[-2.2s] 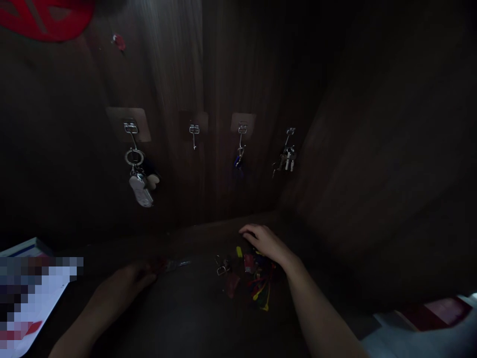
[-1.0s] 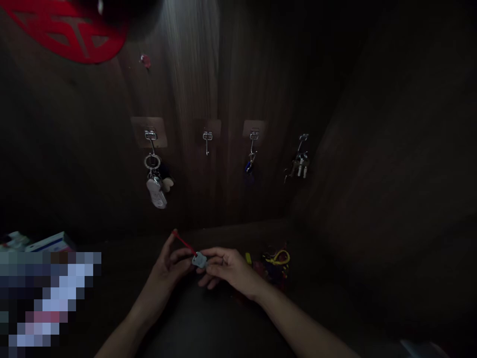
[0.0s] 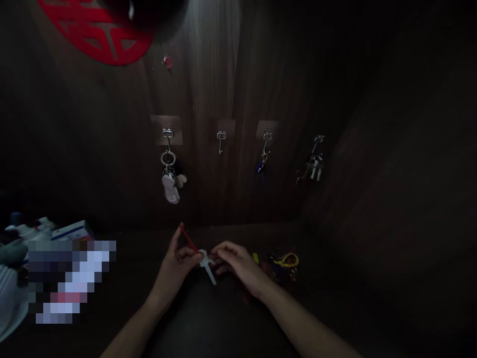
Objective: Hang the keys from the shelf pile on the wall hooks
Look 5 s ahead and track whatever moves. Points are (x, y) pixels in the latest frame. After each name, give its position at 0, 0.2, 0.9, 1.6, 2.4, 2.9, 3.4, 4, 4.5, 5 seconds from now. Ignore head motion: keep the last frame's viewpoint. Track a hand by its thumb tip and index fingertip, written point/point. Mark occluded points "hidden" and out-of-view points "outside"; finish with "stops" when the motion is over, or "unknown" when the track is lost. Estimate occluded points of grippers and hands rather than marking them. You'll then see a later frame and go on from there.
silver key on red loop: (199, 254) (209, 266) (225, 204) (217, 162) (220, 173) stops
metal clip keychain with brownish tag: (243, 279) (243, 279) (243, 279) (243, 279) (243, 279) (243, 279) (229, 278) (212, 271) (205, 268) (207, 263)
left hand: (203, 253)/(181, 226) (211, 267)/(194, 231) (216, 272)/(213, 246) (211, 269)/(211, 247) (213, 266)/(215, 262) (216, 273)/(220, 271) (211, 274)/(220, 264) (205, 270)/(199, 268) (189, 266)/(191, 263) (201, 260)/(207, 245)
right hand: (216, 249)/(213, 254) (211, 242)/(210, 246) (232, 196)/(227, 188) (226, 159)/(214, 151) (251, 223)/(241, 223) (255, 264)/(249, 261) (226, 271)/(218, 268) (228, 259)/(222, 260) (233, 256)/(227, 256) (212, 265)/(209, 262)

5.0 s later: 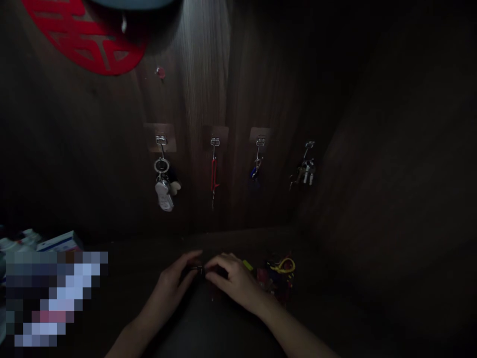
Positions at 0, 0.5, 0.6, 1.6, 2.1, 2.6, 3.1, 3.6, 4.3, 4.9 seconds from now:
metal clip keychain with brownish tag: (202, 272) (204, 276) (205, 274) (223, 251) (227, 253) (259, 221) (262, 181) (256, 186) (255, 187) (256, 183)
left hand: (196, 269)/(202, 253) (198, 273)/(197, 248) (197, 268)/(195, 248) (210, 275)/(218, 266) (210, 279)/(217, 262) (216, 287)/(219, 274) (217, 292)/(222, 285) (218, 294)/(222, 286) (219, 293)/(223, 285) (221, 291)/(224, 284)
right hand: (207, 275)/(204, 272) (206, 279)/(206, 278) (204, 278)/(205, 279) (230, 241)/(230, 241) (240, 234)/(237, 232) (259, 212)/(256, 213) (263, 164)/(264, 168) (260, 177)/(261, 181) (267, 198)/(262, 194) (267, 227)/(261, 225)

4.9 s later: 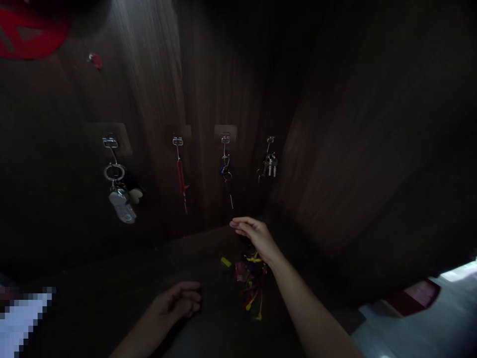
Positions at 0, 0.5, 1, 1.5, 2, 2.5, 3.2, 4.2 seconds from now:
key with small yellow tag: (227, 264) (227, 264) (229, 264) (206, 270) (189, 283) (187, 279) (188, 281) (189, 285)
left hand: (196, 298)/(201, 288) (196, 296)/(200, 289) (194, 302)/(203, 300) (189, 296)/(200, 284) (192, 290)/(199, 278) (187, 281)/(194, 279) (184, 282)/(192, 282) (189, 284)/(190, 290)
right hand: (238, 222)/(234, 220) (244, 249)/(241, 248) (237, 266)/(236, 261) (210, 278)/(210, 277) (189, 273)/(193, 278) (193, 269)/(189, 265) (192, 272)/(189, 274) (192, 284)/(184, 284)

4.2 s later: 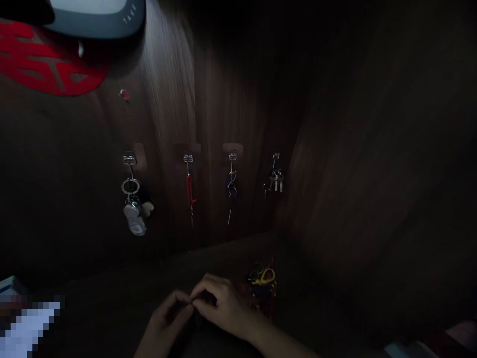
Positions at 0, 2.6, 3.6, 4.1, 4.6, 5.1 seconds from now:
key with small yellow tag: (193, 304) (282, 182) stops
blue-headed key on yellow cord: (264, 279) (264, 279) (254, 284) (235, 298) (201, 314) (190, 291)
keyring with shiny red tag: (246, 293) (246, 293) (246, 293) (221, 308) (201, 325) (181, 343)
key bunch with multicolored braided tassels: (262, 300) (262, 300) (262, 300) (239, 335) (210, 353) (206, 353)
left hand: (194, 303)/(195, 310) (200, 316)/(204, 318) (199, 319)/(204, 319) (198, 320)/(204, 319) (196, 321)/(204, 312) (183, 291)/(184, 292)
right hand: (197, 303)/(189, 302) (280, 208)/(280, 203) (258, 280)/(252, 268) (240, 284)/(236, 283) (209, 293)/(202, 294) (210, 284)/(209, 287)

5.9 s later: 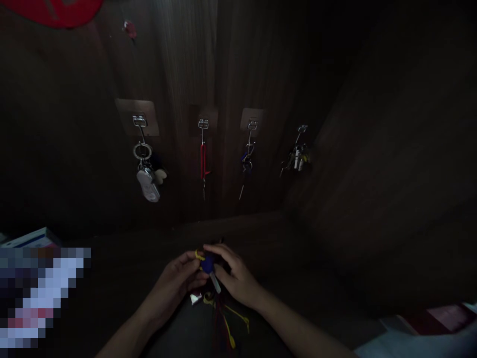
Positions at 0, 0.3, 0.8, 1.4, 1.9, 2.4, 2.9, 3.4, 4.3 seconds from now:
blue-headed key on yellow cord: (206, 264) (203, 259) (211, 255) (207, 265) (195, 256) (219, 260) (224, 208) (205, 157) (203, 167)
left hand: (202, 261)/(204, 259) (199, 257)/(199, 256) (202, 262)/(200, 247) (210, 269)/(207, 271) (195, 253)/(191, 261) (195, 253)/(197, 261) (197, 256)/(197, 262) (200, 261)/(200, 266) (203, 265)/(203, 269)
right hand: (213, 266)/(203, 248) (214, 266)/(205, 258) (217, 254)/(218, 259) (215, 254)/(214, 263) (211, 267)/(211, 270) (229, 244)/(224, 250) (236, 202)/(225, 195) (214, 150)/(201, 141) (206, 167)/(203, 165)

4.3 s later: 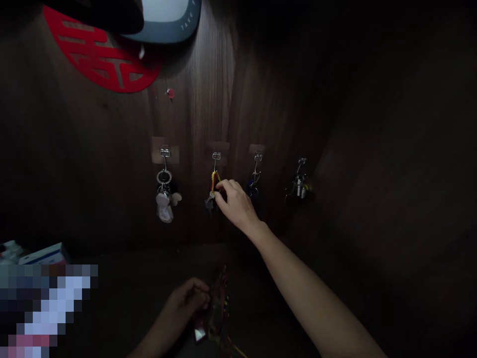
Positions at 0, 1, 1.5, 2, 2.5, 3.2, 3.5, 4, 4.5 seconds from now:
keyring with shiny red tag: (200, 329) (200, 329) (200, 317) (201, 293) (200, 296) (202, 292) (216, 287) stops
key bunch with multicolored braided tassels: (219, 313) (219, 313) (227, 318) (231, 316) (230, 318) (227, 321) (230, 330) stops
left hand: (210, 292)/(209, 297) (198, 286)/(202, 279) (202, 294)/(203, 296) (200, 280)/(202, 277) (204, 277)/(205, 272) (202, 277)/(205, 269) (215, 294)/(219, 275) (212, 285)/(214, 296) (210, 286)/(216, 282)
right hand: (217, 193)/(214, 190) (219, 286)/(211, 283) (224, 290)/(219, 289) (224, 269)/(221, 273) (230, 256)/(230, 261) (238, 251)/(240, 260) (223, 267)/(224, 273) (232, 261)/(233, 277) (233, 258)/(221, 245)

